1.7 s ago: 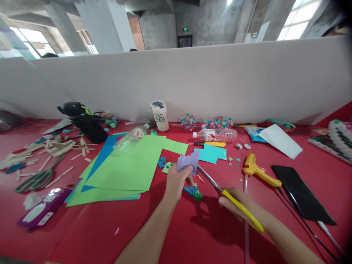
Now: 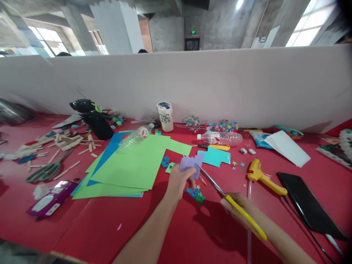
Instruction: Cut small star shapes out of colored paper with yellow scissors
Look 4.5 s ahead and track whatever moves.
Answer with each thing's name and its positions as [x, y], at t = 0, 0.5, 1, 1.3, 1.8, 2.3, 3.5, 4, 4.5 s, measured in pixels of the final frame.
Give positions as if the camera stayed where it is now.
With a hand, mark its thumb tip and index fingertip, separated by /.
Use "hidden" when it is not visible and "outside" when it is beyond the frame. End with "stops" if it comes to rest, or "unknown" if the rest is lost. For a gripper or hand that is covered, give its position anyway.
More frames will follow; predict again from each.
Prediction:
small purple paper piece: [191, 165] [191, 165] [191, 166] [193, 167] [194, 170] [194, 170] [199, 170] [196, 166] [197, 163]
left hand: [195, 168]/[195, 171] [196, 169]/[195, 171] [193, 165]/[192, 169] [195, 167]/[194, 170] [197, 170]/[197, 172] [197, 170]/[197, 171] [202, 170]/[202, 172] [197, 167]/[197, 168] [198, 169]/[197, 169]
right hand: [217, 202]/[229, 212] [217, 202]/[230, 211] [220, 200]/[229, 212] [223, 200]/[230, 212] [225, 201]/[230, 213] [224, 200]/[232, 213] [220, 197]/[227, 214] [217, 196]/[227, 211] [214, 199]/[227, 209]

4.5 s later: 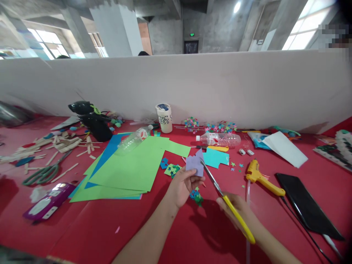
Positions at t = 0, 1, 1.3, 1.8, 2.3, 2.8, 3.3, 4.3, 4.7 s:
small purple paper piece: [195, 164] [190, 162] [189, 162] [188, 161] [188, 160] [188, 160] [189, 160] [189, 162] [190, 163]
left hand: [196, 171]/[196, 170] [193, 169]/[193, 169] stops

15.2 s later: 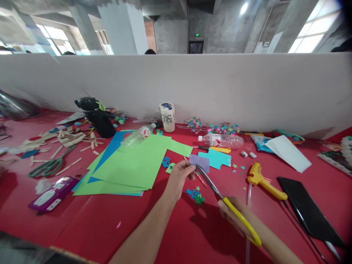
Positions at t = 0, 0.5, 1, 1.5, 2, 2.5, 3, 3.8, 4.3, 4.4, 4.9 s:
right hand: [215, 200]/[225, 216] [220, 201]/[224, 219] [220, 201]/[225, 219] [218, 200]/[226, 218] [219, 202]/[229, 218] [219, 202]/[228, 218] [219, 202]/[228, 218] [224, 202]/[229, 219] [220, 200]/[225, 219] stops

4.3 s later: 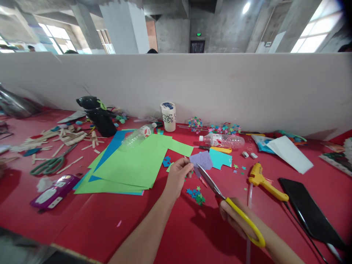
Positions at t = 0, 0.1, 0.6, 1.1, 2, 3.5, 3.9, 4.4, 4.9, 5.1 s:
small purple paper piece: [201, 161] [201, 161] [201, 162] [200, 163] [200, 173] [199, 172] [198, 171] [199, 171] [203, 165] [203, 165]

